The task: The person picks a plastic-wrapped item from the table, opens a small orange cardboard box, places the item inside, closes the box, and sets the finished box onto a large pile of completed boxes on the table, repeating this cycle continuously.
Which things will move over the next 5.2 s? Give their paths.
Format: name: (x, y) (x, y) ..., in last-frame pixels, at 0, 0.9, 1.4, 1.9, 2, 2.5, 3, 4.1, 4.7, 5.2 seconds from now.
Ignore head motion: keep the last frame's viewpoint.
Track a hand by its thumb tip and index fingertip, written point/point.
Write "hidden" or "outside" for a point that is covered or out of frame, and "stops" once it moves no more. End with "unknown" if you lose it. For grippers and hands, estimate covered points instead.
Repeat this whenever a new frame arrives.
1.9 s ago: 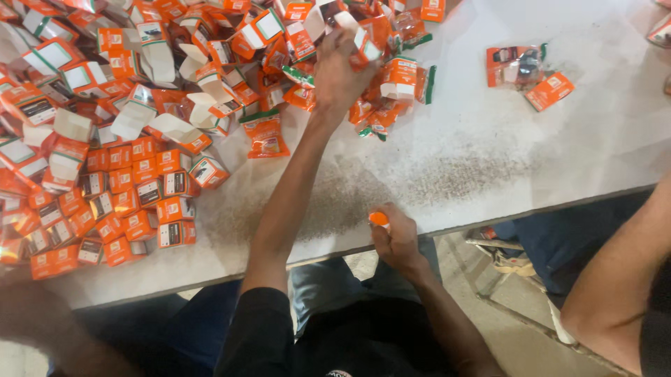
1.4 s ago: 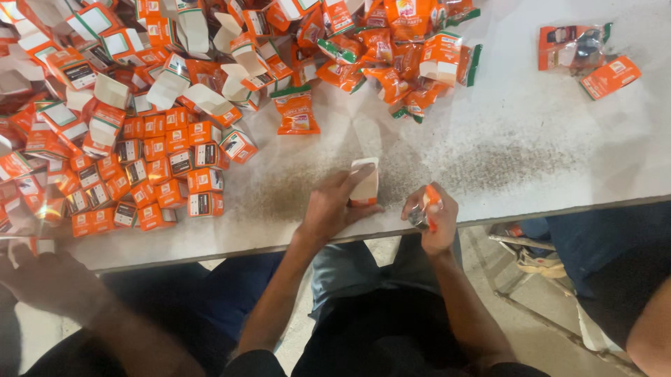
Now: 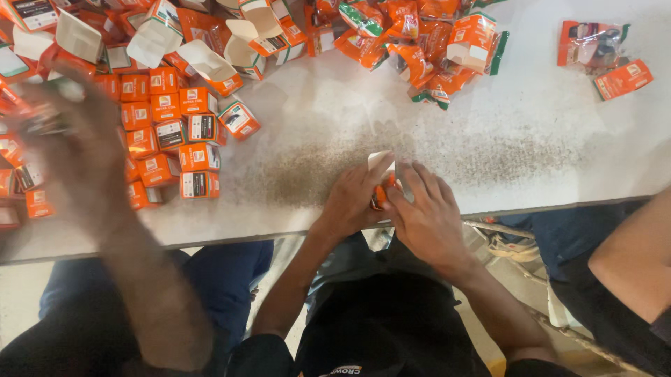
small orange cardboard box: (382, 178) (381, 179) (378, 179) (380, 178) (378, 181) (375, 181) (378, 194) (384, 190) (597, 92) (597, 92)
small orange cardboard box: (239, 118) (239, 118) (239, 118) (239, 118) (239, 118) (239, 118) (239, 118) (239, 118) (288, 119) (387, 172)
orange plastic-wrapped item: (442, 86) (442, 86) (442, 86) (442, 86) (442, 86) (442, 86) (442, 86) (442, 86) (435, 76) (445, 163)
left hand: (392, 208)/(389, 155) (381, 211)/(378, 163) (384, 209)/(373, 164) (377, 203)/(371, 175) (375, 204)/(374, 177) (374, 203)/(376, 179) (370, 209)/(372, 193) (379, 209)/(381, 188) (299, 144)/(284, 117) (386, 197)/(383, 164)
right hand: (387, 205)/(389, 187) (372, 214)/(379, 187) (373, 224)/(385, 179) (386, 205)/(390, 172) (384, 208)/(384, 182) (383, 206)/(383, 179) (393, 209)/(398, 207) (387, 210)/(390, 202) (419, 108)/(428, 67) (432, 169)/(441, 145)

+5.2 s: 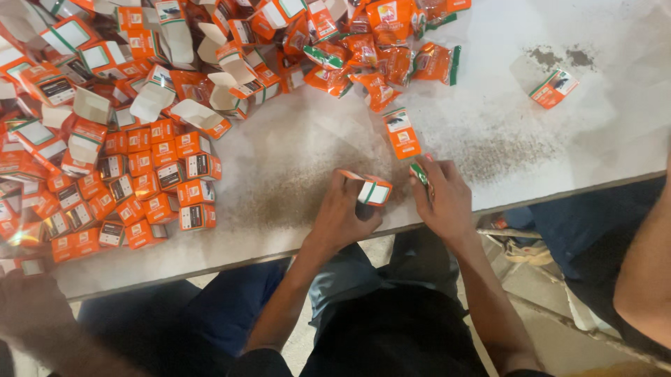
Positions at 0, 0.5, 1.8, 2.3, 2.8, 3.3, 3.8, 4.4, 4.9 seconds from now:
small orange cardboard box: (369, 188) (363, 187) (373, 189) (374, 182) (376, 184) (372, 181) (374, 181) (361, 142) (360, 143)
orange plastic-wrapped item: (419, 173) (430, 138) (374, 195) (378, 186) (379, 188) (376, 185) (375, 187) hidden hidden
small orange cardboard box: (402, 133) (365, 152) (244, 161) stops
left hand: (375, 213)/(367, 182) (378, 199)/(369, 176) (385, 210)/(376, 159) (385, 205)/(379, 156) (385, 211)/(378, 162) (379, 209)/(366, 172) (369, 203)/(363, 175) (361, 166)/(360, 136) (361, 149)/(354, 127)
right hand: (414, 181)/(418, 157) (432, 139)/(449, 104) (386, 210)/(376, 186) (380, 185)/(382, 169) (402, 216)/(374, 191) (392, 213)/(371, 183) (389, 201)/(383, 169) (375, 166)/(362, 142) (373, 154)/(376, 142)

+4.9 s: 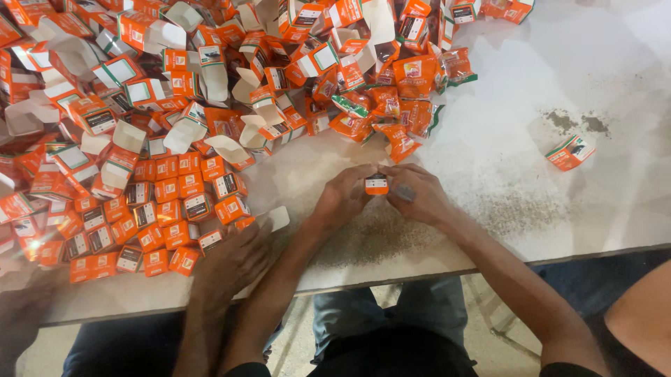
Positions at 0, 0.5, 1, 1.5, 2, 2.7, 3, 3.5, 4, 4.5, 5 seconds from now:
small orange cardboard box: (376, 184) (376, 178) (375, 176) (519, 114) stops
orange plastic-wrapped item: (398, 141) (398, 141) (398, 141) (405, 211) (411, 285) (428, 224) (412, 188) (409, 204) (417, 199) (432, 208) (429, 196)
small orange cardboard box: hidden hidden hidden hidden hidden (396, 206) (401, 191) (405, 190) (405, 193) (410, 198) (414, 197)
left hand: (377, 191)/(372, 170) (373, 183)/(370, 174) (369, 196)/(375, 177) (360, 118)/(358, 80) (376, 99)/(368, 100) (406, 224)/(408, 190) (411, 212)/(407, 168) (412, 221)/(417, 176) (413, 220)/(412, 174) (415, 222)/(417, 176) (419, 224)/(420, 173)
right hand: (388, 196)/(392, 185) (384, 181)/(380, 171) (383, 197)/(375, 184) (380, 153)/(382, 116) (394, 269)/(398, 262) (437, 215)/(427, 225) (414, 195)/(419, 172) (421, 209)/(413, 194) (431, 205)/(424, 183) (438, 207)/(441, 192) (438, 199)/(437, 192)

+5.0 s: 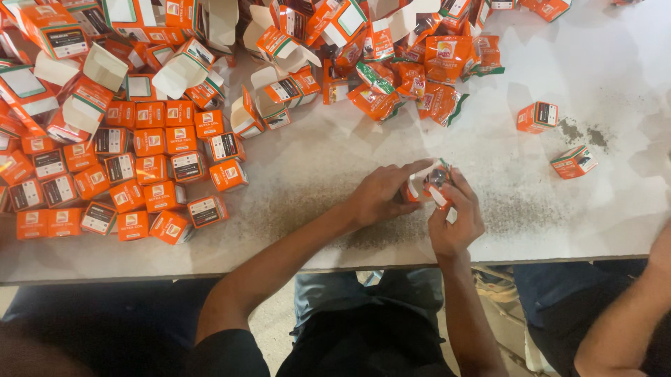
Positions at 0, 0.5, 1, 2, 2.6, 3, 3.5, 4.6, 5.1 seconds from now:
orange plastic-wrapped item: (438, 185) (420, 186) (411, 189) hidden hidden hidden hidden hidden hidden
small orange cardboard box: (419, 184) (416, 182) (417, 179) (418, 183) (416, 180) (415, 183) (412, 187) (412, 202) (416, 202)
left hand: (419, 211)/(431, 161) (412, 213)/(429, 160) (416, 204)/(430, 159) (410, 202)/(427, 163) (401, 196)/(414, 174) (400, 202)/(411, 179) (398, 198)/(411, 185) (406, 213)/(414, 199) (398, 223)/(405, 215)
right hand: (446, 189)/(448, 183) (419, 215)/(417, 188) (422, 184)/(420, 185) (393, 215)/(415, 184) (412, 203)/(422, 178) (412, 208)/(418, 181) (412, 205)/(420, 196) (417, 206)/(419, 198) (415, 224)/(418, 218)

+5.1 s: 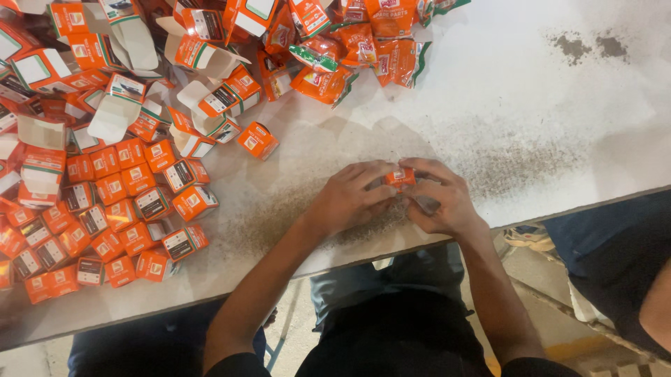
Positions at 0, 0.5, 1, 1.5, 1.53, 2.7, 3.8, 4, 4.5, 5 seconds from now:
small orange cardboard box: (399, 177) (473, 107) (588, 60) (588, 60) (588, 60) (588, 60) hidden hidden hidden hidden
small orange cardboard box: (257, 140) (346, 132) (438, 123) (549, 48) (549, 48) (549, 48) (549, 48) hidden hidden hidden
small orange cardboard box: hidden hidden hidden hidden hidden hidden (393, 196) (388, 174) (384, 194) (398, 190)
orange plastic-wrapped item: hidden hidden hidden hidden hidden hidden (407, 107) (406, 91) (426, 188) (404, 191)
small orange cardboard box: hidden hidden hidden hidden hidden (433, 101) (476, 108) (488, 99) (453, 186) (422, 261)
orange plastic-wrapped item: (401, 63) (401, 63) (401, 63) (401, 63) (401, 63) (379, 168) (378, 150) stops
bunch of orange plastic packets: (352, 44) (352, 44) (352, 44) (352, 37) (350, 37) (333, 142) (321, 135) stops
left hand: (389, 201)/(392, 192) (312, 136)/(287, 105) (356, 164)/(365, 122) (349, 56)/outside (350, 57)/outside (313, 131)/(264, 70) (392, 221)/(381, 172) (384, 192)/(375, 145) (378, 208)/(368, 172) (401, 216)/(385, 168)
right hand: (408, 198)/(409, 191) (437, 160)/(445, 133) (422, 164)/(407, 149) outside outside (348, 127)/(343, 73) (387, 126)/(391, 69) (394, 100)/(395, 63) (433, 212)/(456, 191) (392, 197)/(399, 177)

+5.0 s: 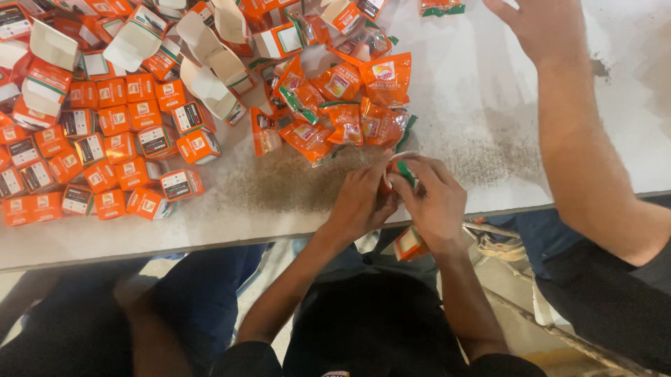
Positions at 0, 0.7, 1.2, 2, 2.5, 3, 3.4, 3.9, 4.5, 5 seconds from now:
small orange cardboard box: (395, 174) (399, 179) (389, 172) (379, 164) (379, 157) (379, 170) (380, 172) (382, 164) (505, 123) (505, 123)
small orange cardboard box: (409, 244) hidden hidden (452, 167) (487, 238) hidden hidden hidden hidden hidden
small orange cardboard box: (213, 92) (213, 92) (213, 92) (213, 92) (213, 92) (213, 92) (213, 92) (213, 92) (275, 128) (324, 155)
orange plastic-wrapped item: (387, 125) (387, 125) (387, 125) (387, 125) (387, 125) (387, 125) (387, 125) (387, 125) (402, 116) (464, 165)
left hand: (394, 200)/(387, 151) (388, 204)/(391, 159) (400, 195)/(392, 148) (378, 190)/(380, 168) (373, 180)/(380, 166) (374, 186)/(376, 178) (377, 185)/(378, 174) (370, 190)/(380, 174) (275, 125)/(257, 101) (324, 178)/(315, 159)
right hand: (390, 177)/(400, 159) (409, 193)/(405, 179) (395, 173)/(399, 172) (390, 188)/(387, 165) (387, 182)/(385, 161) (392, 190)/(385, 165) (391, 184)/(383, 166) (383, 188)/(383, 178) (364, 156)/(369, 119) (456, 178)/(459, 172)

